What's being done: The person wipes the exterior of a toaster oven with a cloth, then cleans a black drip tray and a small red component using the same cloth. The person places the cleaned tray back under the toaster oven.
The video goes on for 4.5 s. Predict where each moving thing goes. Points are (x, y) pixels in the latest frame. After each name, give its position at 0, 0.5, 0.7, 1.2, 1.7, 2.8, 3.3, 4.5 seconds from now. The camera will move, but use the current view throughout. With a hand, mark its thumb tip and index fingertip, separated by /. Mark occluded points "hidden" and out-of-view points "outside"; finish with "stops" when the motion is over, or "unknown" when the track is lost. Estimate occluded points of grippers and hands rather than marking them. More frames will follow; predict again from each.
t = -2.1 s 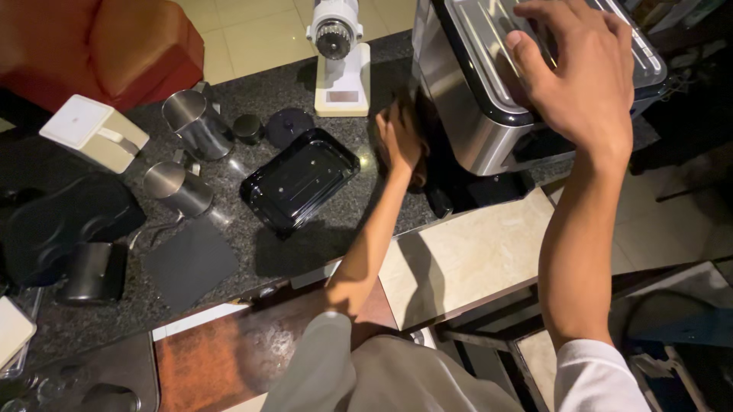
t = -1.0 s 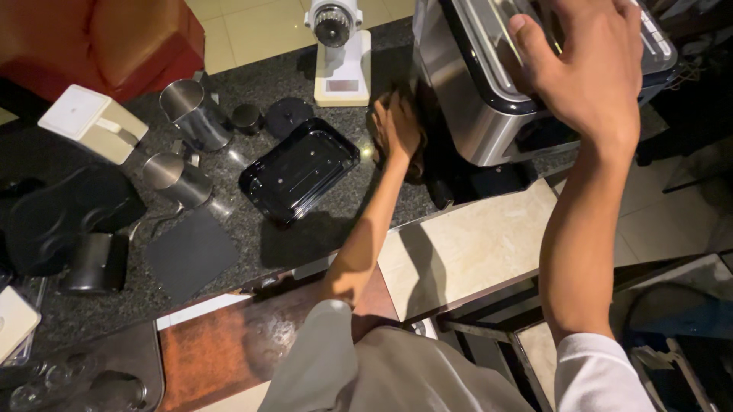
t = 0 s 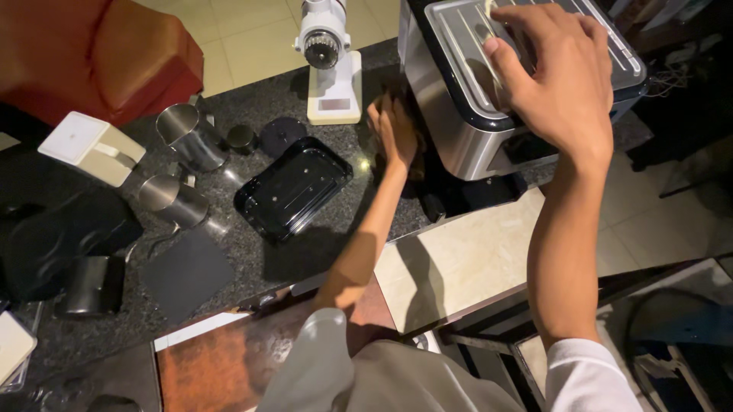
brown cloth: (410, 147) (409, 146) (417, 158) (413, 127) (408, 114) (400, 135) (409, 174) (413, 141)
left hand: (397, 103)/(389, 91) (398, 100)/(387, 86) (407, 114)/(396, 95) (403, 77)/(398, 65) (405, 90)/(400, 73) (393, 96)/(392, 91) (404, 130)/(398, 115) (401, 93)/(396, 75)

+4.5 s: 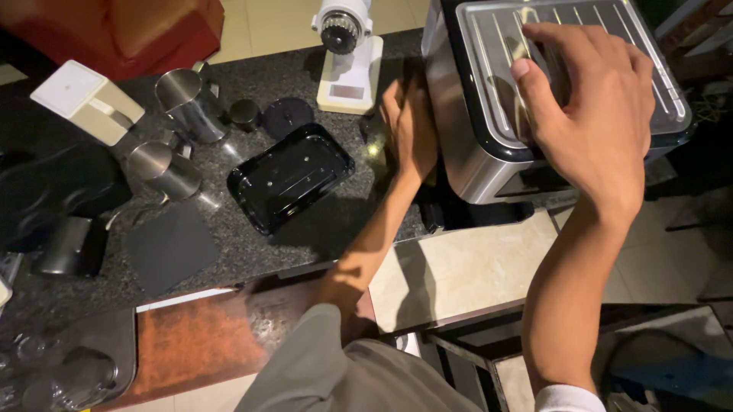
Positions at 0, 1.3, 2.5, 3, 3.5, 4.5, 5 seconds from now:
brown cloth: (424, 149) (415, 185) (399, 171) (421, 220) (417, 192) (404, 160) (415, 203)
left hand: (419, 98)/(417, 77) (414, 139)/(407, 121) (405, 130)/(399, 115) (421, 194)/(417, 179) (404, 152)/(399, 138) (405, 118)/(398, 105) (410, 184)/(403, 159)
right hand: (523, 72)/(533, 40) (541, 74)/(560, 83) (532, 70)/(552, 76) unknown

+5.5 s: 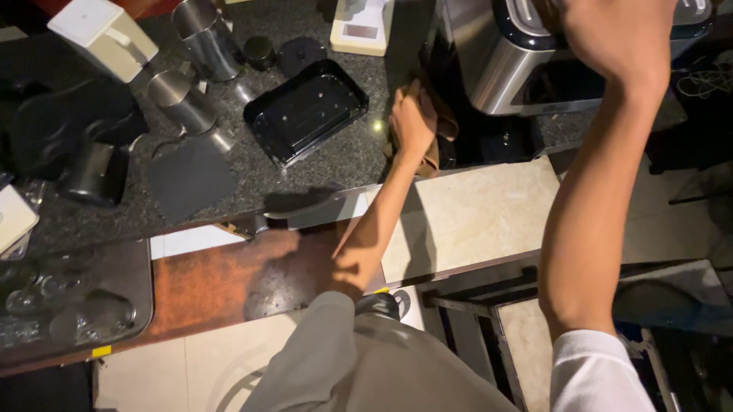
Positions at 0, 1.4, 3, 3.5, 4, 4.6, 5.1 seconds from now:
brown cloth: (428, 132) (423, 130) (412, 103) (427, 142) (432, 174) (484, 216) (546, 217)
left hand: (424, 94)/(417, 79) (427, 97)/(422, 84) (420, 55)/(417, 46) (428, 116)/(420, 100) (432, 150)/(427, 137) (472, 186)/(472, 178) (490, 182)/(487, 159)
right hand: outside/(585, 8) outside/(588, 5) outside unknown

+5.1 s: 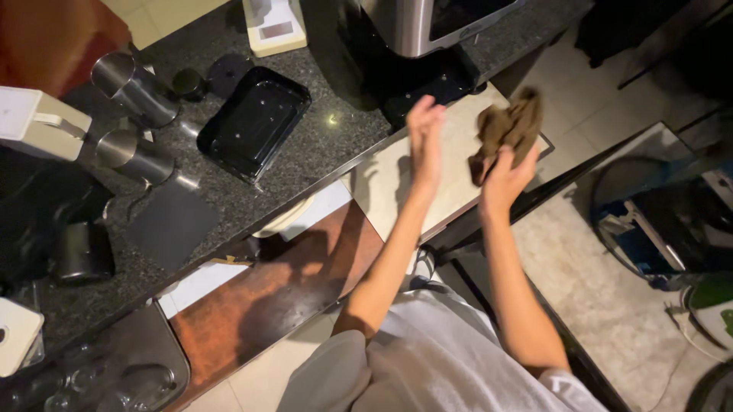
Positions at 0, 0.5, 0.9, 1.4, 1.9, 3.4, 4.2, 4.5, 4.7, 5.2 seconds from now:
stainless steel toaster oven: (435, 25) (435, 25) (435, 25) outside outside outside outside outside outside outside
brown cloth: (506, 135) (506, 25) (506, 25) (498, 44) stops
left hand: (438, 116)/(429, 96) outside outside outside outside outside outside outside outside outside
right hand: (506, 147)/(520, 129) (515, 22)/outside (496, 19)/outside outside outside outside outside outside outside outside

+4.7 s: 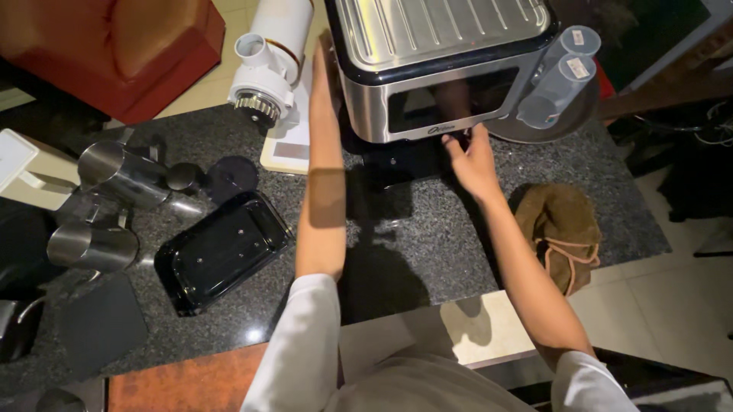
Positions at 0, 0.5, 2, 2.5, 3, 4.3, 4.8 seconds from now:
stainless steel toaster oven: (435, 71) (428, 68) (408, 85) (410, 91) (410, 84) (404, 91) (402, 91)
left hand: (324, 32)/(337, 36) (338, 28)/(352, 39) (362, 144)/(343, 124) (370, 156)/(342, 123) (372, 156)/(345, 119) stops
right hand: (448, 138)/(460, 119) (441, 144)/(449, 126) (440, 145)/(452, 112) (443, 145)/(449, 111) (445, 145)/(453, 113) (442, 148)/(454, 108) (444, 148)/(450, 107)

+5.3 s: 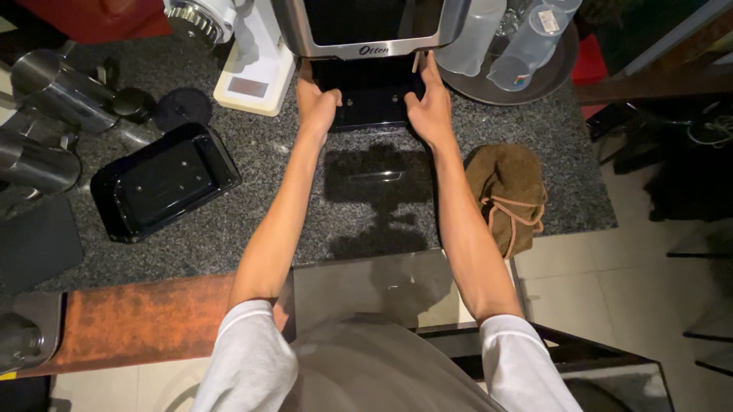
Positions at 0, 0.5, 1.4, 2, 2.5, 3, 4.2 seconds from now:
stainless steel toaster oven: (372, 25) (376, 23) (381, 20) (383, 10) (381, 15) (377, 13) (487, 74)
black drip tray: (165, 182) (165, 182) (165, 182) (165, 182) (165, 182) (165, 182) (259, 156)
left hand: (337, 97)/(323, 54) (338, 96)/(323, 51) (337, 94)/(313, 45) (338, 94)/(312, 41) (337, 96)/(313, 43) (337, 96)/(313, 45) (222, 157)/(206, 119)
right hand: (413, 96)/(424, 52) (412, 95)/(424, 53) (412, 94)/(420, 56) (414, 98)/(423, 54) (413, 100)/(421, 57) (412, 98)/(417, 54) (475, 157)/(491, 138)

